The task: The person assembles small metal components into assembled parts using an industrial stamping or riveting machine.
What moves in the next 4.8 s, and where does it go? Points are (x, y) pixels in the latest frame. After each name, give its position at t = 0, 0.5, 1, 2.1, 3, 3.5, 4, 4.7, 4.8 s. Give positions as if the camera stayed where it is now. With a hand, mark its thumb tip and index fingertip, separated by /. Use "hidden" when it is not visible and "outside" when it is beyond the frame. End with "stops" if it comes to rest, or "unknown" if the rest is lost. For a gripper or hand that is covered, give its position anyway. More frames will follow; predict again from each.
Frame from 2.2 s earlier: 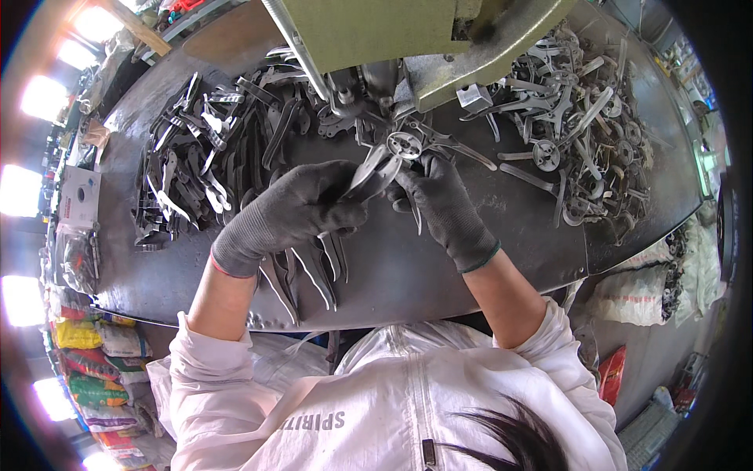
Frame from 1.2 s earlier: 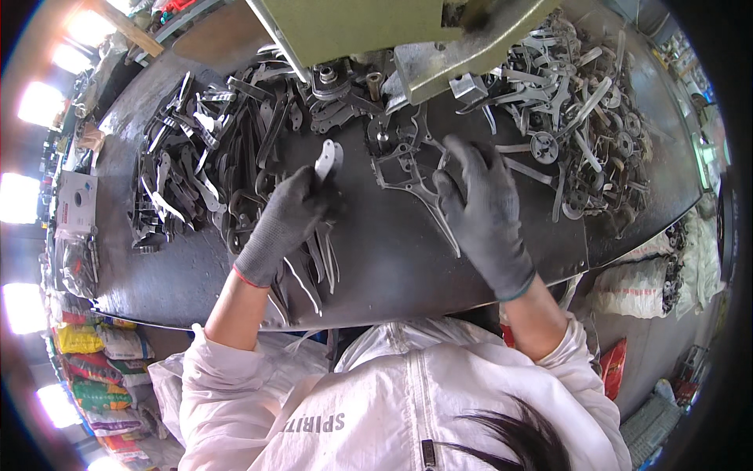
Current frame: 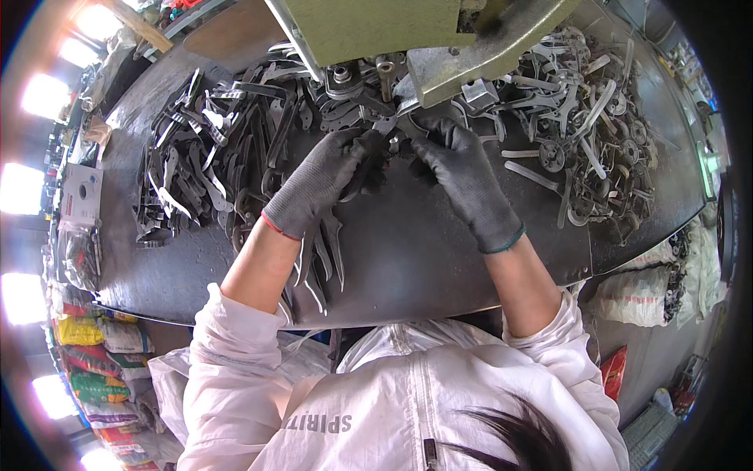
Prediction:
steel pliers lever handle: (366, 159) (375, 162) (367, 165) (358, 236) stops
steel pliers body with clamp jaws: (412, 132) (407, 142) (406, 141) (336, 246) stops
steel pliers lever handle: hidden hidden (267, 111) (346, 160) (364, 156) (375, 169) (394, 181) (365, 184) (365, 184)
steel pliers body with clamp jaws: hidden hidden hidden hidden (411, 132) (409, 145) (415, 155) hidden hidden
steel pliers lever handle: hidden hidden hidden hidden hidden hidden (269, 123) (326, 173) (380, 167)
left hand: (374, 141)/(382, 140) (348, 145)/(350, 143) (272, 125)/(261, 112) (353, 168)/(354, 175) (373, 143)/(381, 140) (281, 118)/(266, 110) (275, 122)/(260, 119) (319, 182)/(326, 174) (370, 188)/(378, 169)
right hand: (416, 144)/(411, 131) (407, 151)/(405, 145) (406, 150)/(402, 148) (499, 81)/(500, 63) (413, 144)/(406, 130) (407, 157)/(402, 143) (412, 165)/(408, 154) (485, 98)/(469, 93) (509, 83)/(497, 76)

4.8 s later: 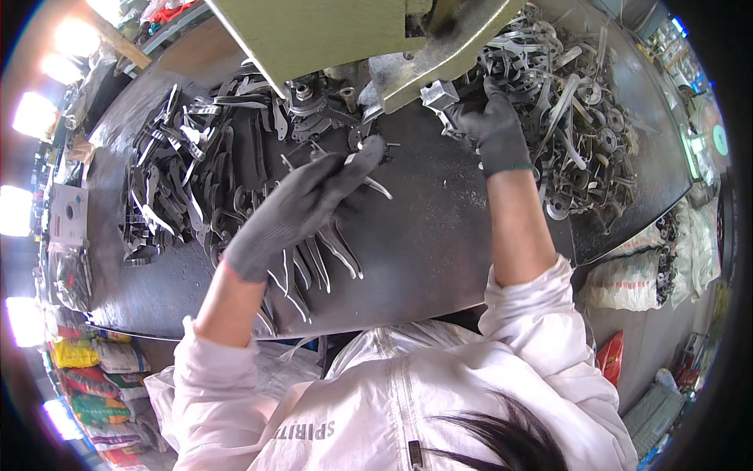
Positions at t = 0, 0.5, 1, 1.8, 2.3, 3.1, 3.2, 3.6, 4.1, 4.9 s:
steel pliers lever handle: (353, 173) (337, 157) (337, 162) (346, 169) (348, 165) (350, 160) hidden hidden hidden hidden
steel pliers body with clamp jaws: (471, 118) (391, 131) (380, 138) (380, 146) (373, 149) (320, 135) hidden hidden hidden hidden
steel pliers lever handle: hidden hidden hidden (253, 160) (328, 180) (309, 153) (305, 145) (320, 151) (295, 148) (310, 187)
left hand: (343, 195)/(352, 175) (331, 165)/(339, 158) (339, 151)/(351, 149) (258, 140)/(244, 136) (328, 216)/(326, 189) (333, 175)/(316, 131) (321, 179)/(313, 142) (333, 189)/(315, 137) (302, 192)/(314, 139) (323, 182)/(315, 181)
right hand: (481, 81)/(468, 76) (408, 134)/(400, 125) (387, 152)/(381, 134) (380, 159)/(377, 144) (376, 175)/(372, 162) (410, 144)/(411, 139) (430, 151)/(432, 146) (581, 292)/(590, 281) (567, 132)/(554, 112) (434, 178)/(424, 146)

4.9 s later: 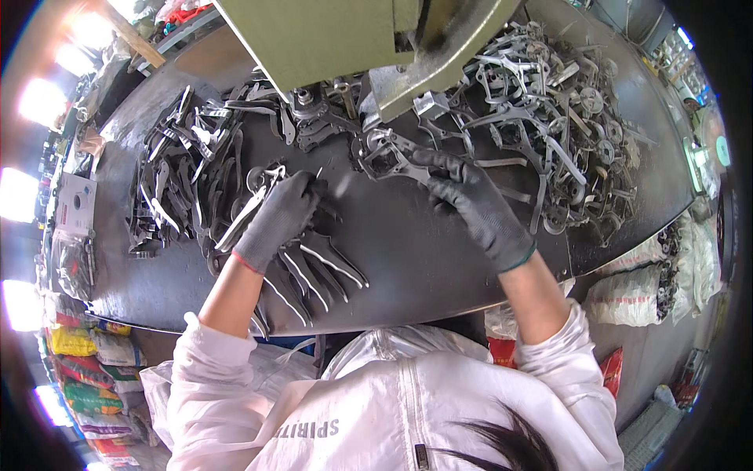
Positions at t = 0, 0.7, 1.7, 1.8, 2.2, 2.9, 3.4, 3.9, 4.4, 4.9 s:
steel pliers lever handle: (313, 191) (341, 160) (346, 185) (341, 190) (366, 183) (352, 197) (289, 207) (224, 219) stops
steel pliers body with round disc jaw: (406, 165) (395, 138) (386, 162) (382, 168) (396, 145) (381, 165) (384, 163) (254, 210) hidden hidden
steel pliers lever handle: hidden hidden hidden hidden (192, 192) (313, 184) (357, 184) (384, 180) (330, 165) (344, 164)
steel pliers body with clamp jaws: hidden hidden hidden hidden hidden hidden hidden hidden (403, 138) (390, 158)
left hand: (325, 185)/(318, 185) (343, 165)/(352, 155) (195, 202)/(183, 185) (202, 208)/(191, 195) (195, 192)/(183, 193) (313, 188)/(306, 196) (356, 192)/(349, 198) (382, 188)/(376, 191) (328, 171)/(335, 182) (343, 158)/(353, 161)
right hand: (430, 185)/(421, 154) (389, 161)/(382, 143) (383, 165)/(378, 151) (371, 175)/(376, 154) (387, 168)/(384, 155) (385, 181)/(383, 166) (380, 185)/(378, 167) (415, 107)/(405, 93) (427, 138)/(415, 111) (381, 146)/(376, 136)

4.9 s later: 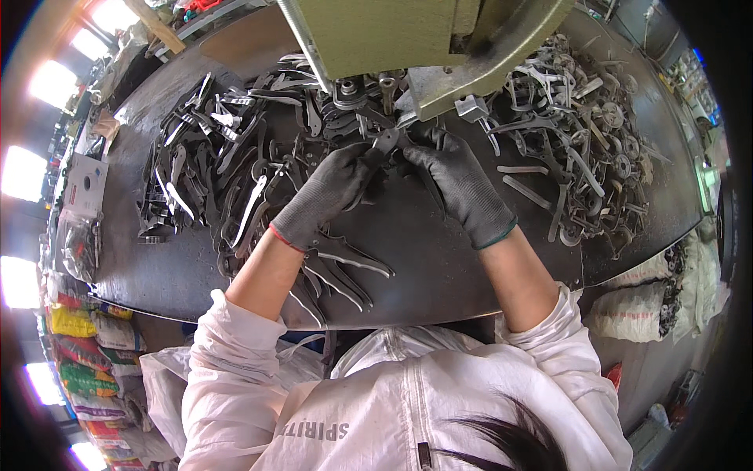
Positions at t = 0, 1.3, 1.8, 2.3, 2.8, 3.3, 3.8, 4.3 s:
steel pliers lever handle: (372, 161) (400, 187) (345, 175) hidden hidden hidden hidden hidden
steel pliers body with clamp jaws: (418, 159) (426, 174) (388, 186) hidden hidden hidden hidden hidden
steel pliers lever handle: hidden (199, 168) (257, 167) (338, 168) (368, 155) (374, 177) (382, 186) hidden
steel pliers body with clamp jaws: hidden hidden hidden (439, 169) (406, 148) (409, 154) (411, 158) hidden
steel pliers lever handle: hidden hidden hidden hidden hidden hidden (191, 198) (426, 174)
left hand: (373, 155)/(381, 159) (197, 175)/(206, 174) (283, 203)/(283, 155) (347, 174)/(352, 178) (368, 164)/(373, 156) (225, 179)/(215, 182) (201, 187)/(207, 179) (420, 214)/(423, 187)
right hand: (410, 146)/(405, 137) (415, 171)/(408, 165) (391, 181)/(384, 168) (470, 169)/(455, 152) (403, 150)/(400, 142) (412, 158)/(406, 151) (410, 166)/(403, 161) (461, 136)/(459, 144)

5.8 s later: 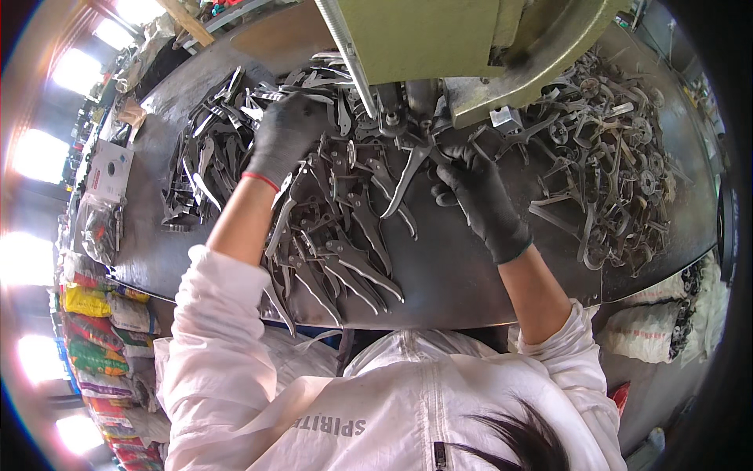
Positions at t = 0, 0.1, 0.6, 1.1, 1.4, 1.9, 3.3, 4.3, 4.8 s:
steel pliers lever handle: (406, 179) (402, 180) (424, 195) hidden hidden hidden hidden hidden hidden
steel pliers body with clamp jaws: (442, 160) (437, 159) (446, 170) (429, 205) hidden hidden hidden hidden hidden
steel pliers lever handle: hidden (260, 108) (247, 101) (431, 179) (383, 166) (402, 163) (426, 195) hidden hidden
steel pliers body with clamp jaws: hidden hidden (505, 144) (505, 144) (506, 146) (460, 142) (448, 171) hidden hidden
steel pliers lever handle: hidden hidden hidden hidden hidden hidden (214, 164) (380, 163) (395, 161)
left hand: (316, 113)/(304, 112) (285, 130)/(268, 128) (250, 111)/(255, 104) (427, 192)/(425, 182) (387, 181)/(394, 174) (400, 163)/(404, 155) (216, 172)/(228, 171) (389, 165)/(386, 167) (393, 159)/(402, 153)
right hand: (439, 165)/(433, 158) (437, 164)/(432, 157) (442, 176)/(438, 171) (431, 187)/(431, 178) (523, 138)/(507, 117) (456, 151)/(452, 144) (445, 177)/(439, 171) (517, 127)/(511, 102) (444, 156)/(441, 146)

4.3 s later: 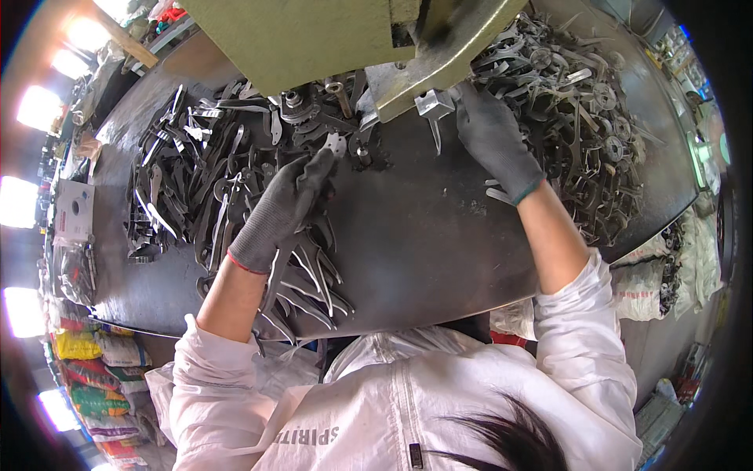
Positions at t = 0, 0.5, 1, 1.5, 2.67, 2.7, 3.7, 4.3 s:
steel pliers lever handle: (320, 167) (335, 163) (349, 179) (340, 179) (284, 206) (284, 206) hidden hidden
steel pliers body with clamp jaws: hidden (386, 142) (381, 153) (378, 149) (262, 220) (262, 220) hidden hidden
steel pliers lever handle: hidden hidden hidden hidden (211, 165) (222, 164) (271, 144) (282, 170)
left hand: (328, 169)/(328, 171) (332, 162)/(343, 153) (313, 150)/(307, 146) (208, 219)/(202, 209) (188, 191)/(203, 174) (204, 191)/(219, 172) (266, 178)/(285, 171) (272, 152)/(292, 156)
right hand: (465, 108)/(456, 82) (383, 151)/(380, 141) (386, 162)/(378, 155) (381, 160)/(377, 153) (380, 142)/(383, 143) (379, 134)/(383, 133) (404, 110)/(399, 104) (606, 294)/(617, 271)

